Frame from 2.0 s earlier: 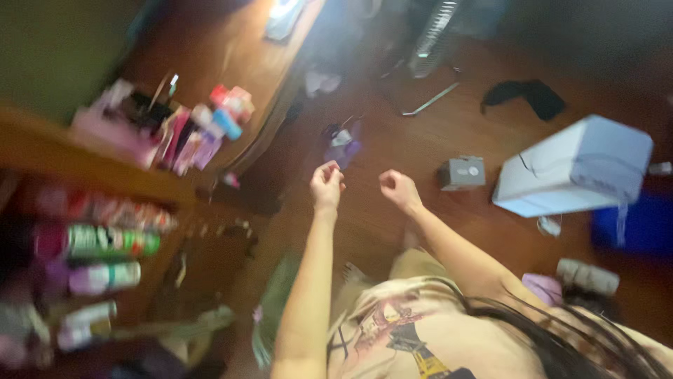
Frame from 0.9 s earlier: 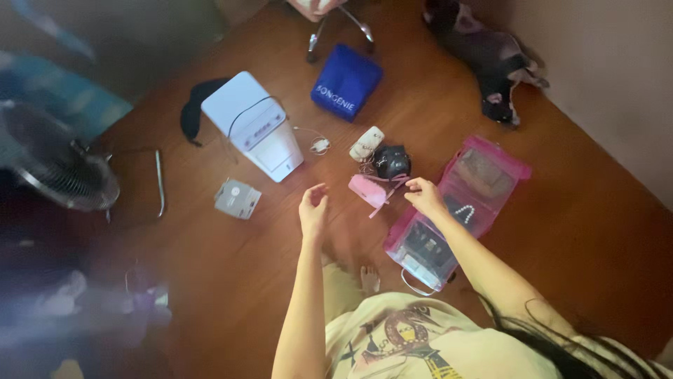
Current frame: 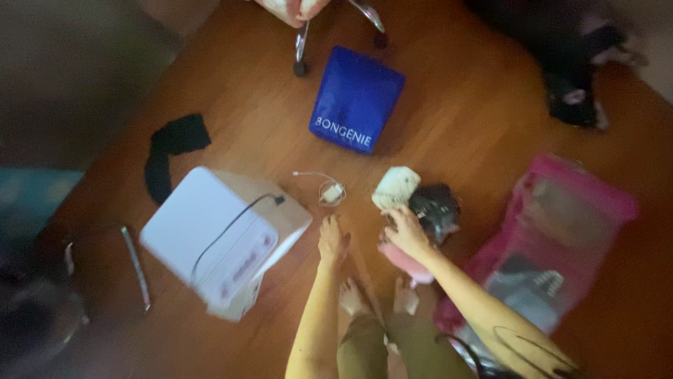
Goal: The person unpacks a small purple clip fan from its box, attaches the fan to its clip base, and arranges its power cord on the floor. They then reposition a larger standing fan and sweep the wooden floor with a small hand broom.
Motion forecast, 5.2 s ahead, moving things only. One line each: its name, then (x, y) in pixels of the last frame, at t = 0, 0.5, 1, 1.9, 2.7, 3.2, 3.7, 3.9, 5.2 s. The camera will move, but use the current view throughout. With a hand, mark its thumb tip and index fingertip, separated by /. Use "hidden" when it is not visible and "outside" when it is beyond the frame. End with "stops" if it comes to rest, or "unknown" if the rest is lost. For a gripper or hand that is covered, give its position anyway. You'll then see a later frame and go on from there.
white charger with cable: (332, 194) (332, 194) (335, 194) (380, 270) outside outside outside outside outside
left hand: (350, 235)/(336, 214) (327, 198)/(323, 194) (337, 206)/(327, 200) (395, 305)/(375, 291) outside outside outside outside outside
right hand: (388, 230)/(383, 214) (365, 206)/(360, 197) (369, 221)/(366, 211) (395, 264)/(390, 243) outside outside outside outside outside

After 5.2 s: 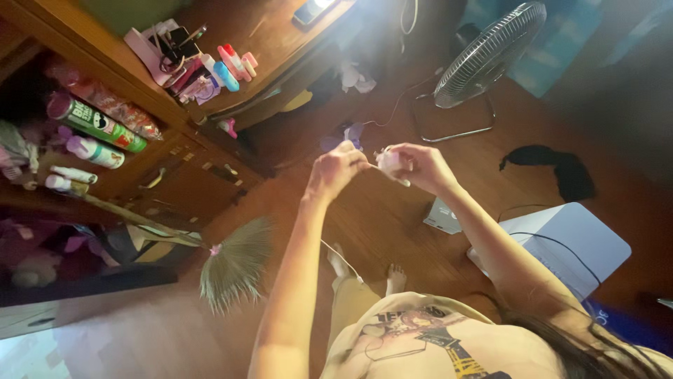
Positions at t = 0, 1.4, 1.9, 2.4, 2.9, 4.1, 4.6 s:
white charger with cable: (390, 163) (322, 121) (342, 91) (365, 108) (362, 116) (257, 107) (247, 23)
left hand: (370, 163)/(364, 161) (310, 120)/(306, 115) (336, 139)/(344, 138) (353, 109)/(346, 107) (346, 115)/(349, 110) (261, 121)/(272, 123) (246, 54)/(252, 61)
right hand: (395, 177)/(389, 149) (336, 131)/(318, 119) (348, 96)/(348, 87) (372, 117)/(358, 105) (371, 121)/(358, 107) (265, 116)/(265, 106) (257, 39)/(254, 16)

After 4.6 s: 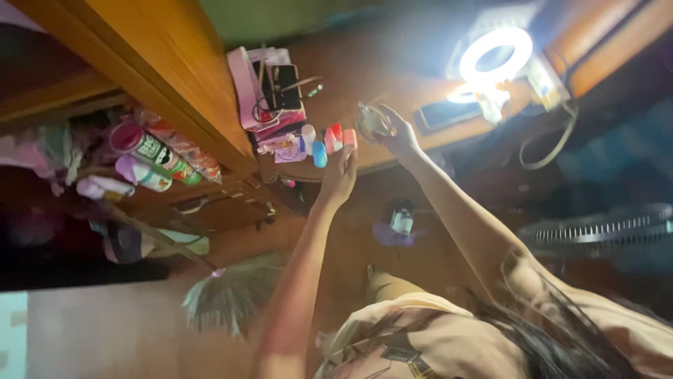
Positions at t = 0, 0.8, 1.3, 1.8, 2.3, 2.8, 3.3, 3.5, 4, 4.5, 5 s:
white charger with cable: (372, 121) (330, 108) (326, 109) (326, 109) (326, 109) hidden hidden hidden hidden hidden hidden
left hand: (354, 154)/(355, 156) (327, 129)/(319, 122) (341, 132)/(333, 120) (409, 194)/(421, 181) (427, 335)/(450, 329) outside outside outside outside outside outside
right hand: (372, 134)/(380, 106) (337, 128)/(326, 104) (344, 119)/(342, 91) (435, 227)/(433, 215) outside outside outside outside outside outside outside

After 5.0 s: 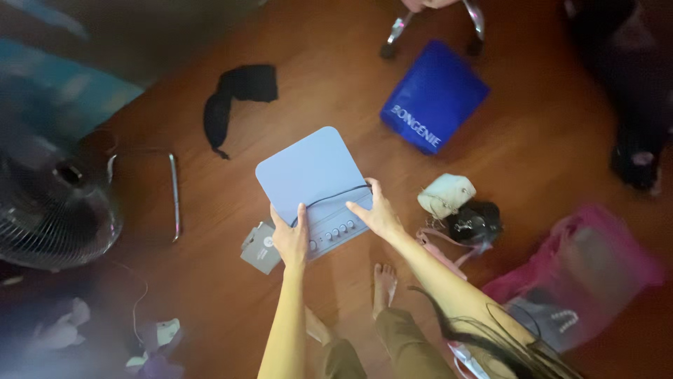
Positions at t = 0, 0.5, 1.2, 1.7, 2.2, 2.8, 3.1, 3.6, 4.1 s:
white air cooler with black cord: (316, 192) (388, 174) (421, 157) stops
small gray cardboard box: (261, 247) (261, 247) (261, 247) (261, 247) (270, 227) (293, 194) (288, 197) stops
left hand: (302, 208)/(273, 201) (377, 174)/(350, 152) (279, 246)/(271, 234) (232, 288)/(225, 278) (240, 264)/(235, 255) (249, 257)/(243, 248) (203, 279)/(190, 268) (50, 342)/(52, 329) outside
right hand: (348, 204)/(368, 178) (413, 202)/(438, 193) (367, 246)/(386, 234) (272, 284)/(256, 268) (273, 253)/(259, 249) (312, 225)/(294, 218) (262, 234)/(264, 233) (76, 280)/(79, 275) outside

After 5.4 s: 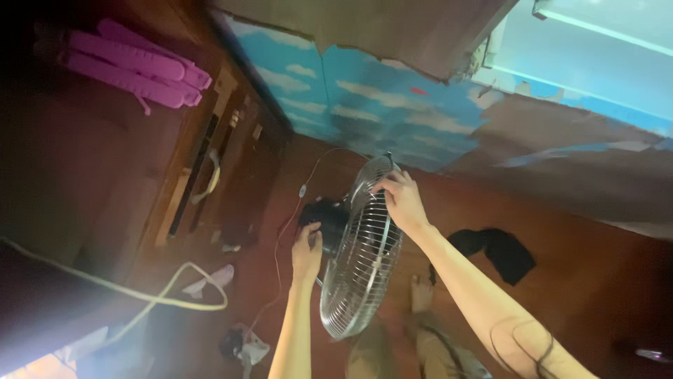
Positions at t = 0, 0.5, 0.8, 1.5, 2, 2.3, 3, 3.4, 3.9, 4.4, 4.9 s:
large standing fan with metal grille: (359, 246) (358, 248) (364, 251) (354, 290) (362, 288) (363, 289) (362, 291) (359, 290) (356, 290) (355, 295) (351, 298)
left hand: (318, 234)/(317, 224) (328, 254)/(321, 245) (327, 257)/(333, 252) (336, 272)/(334, 268) (339, 265)/(331, 261) (340, 266)/(335, 258) (368, 264)/(369, 258) (355, 261)/(355, 258) (372, 243)/(371, 237) (365, 235)/(365, 225) (354, 237)/(349, 241)
right hand: (387, 193)/(376, 192) (390, 205)/(380, 199) (398, 215)/(389, 206) (420, 277)/(414, 262) (367, 262)/(343, 247) (366, 251)/(364, 246) (404, 252)/(364, 229) (411, 225)/(421, 229) (407, 214)/(409, 213) (366, 226)/(373, 218) (422, 209)/(434, 212)

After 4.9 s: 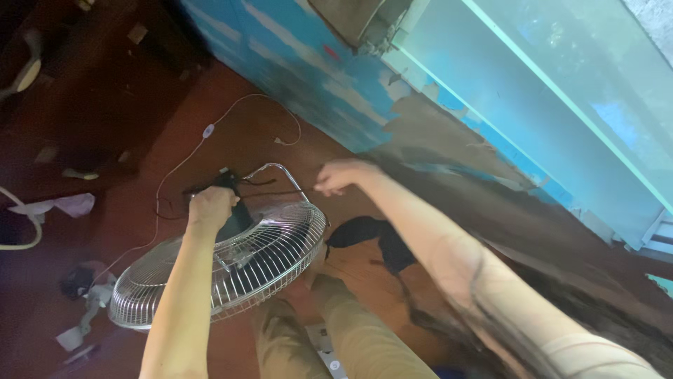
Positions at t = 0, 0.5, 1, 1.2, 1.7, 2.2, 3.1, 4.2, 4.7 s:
large standing fan with metal grille: (223, 261) (224, 262) (237, 265) (233, 268) (237, 275) (228, 271) (234, 260) (227, 260) (226, 259)
left hand: (236, 199)/(231, 202) (271, 200)/(271, 195) (209, 193)/(215, 185) (186, 190)/(191, 185) (194, 193)/(192, 191) (183, 189)/(187, 182) (187, 234)/(191, 230) (207, 222)/(206, 220) (206, 224)/(209, 220)
right hand: (317, 189)/(329, 195) (321, 171)/(325, 174) (257, 164)/(260, 152) (233, 176)/(239, 164) (180, 190)/(192, 188) (180, 190)/(192, 186) (281, 209)/(271, 202) (216, 254)/(218, 245) (218, 245)/(216, 235)

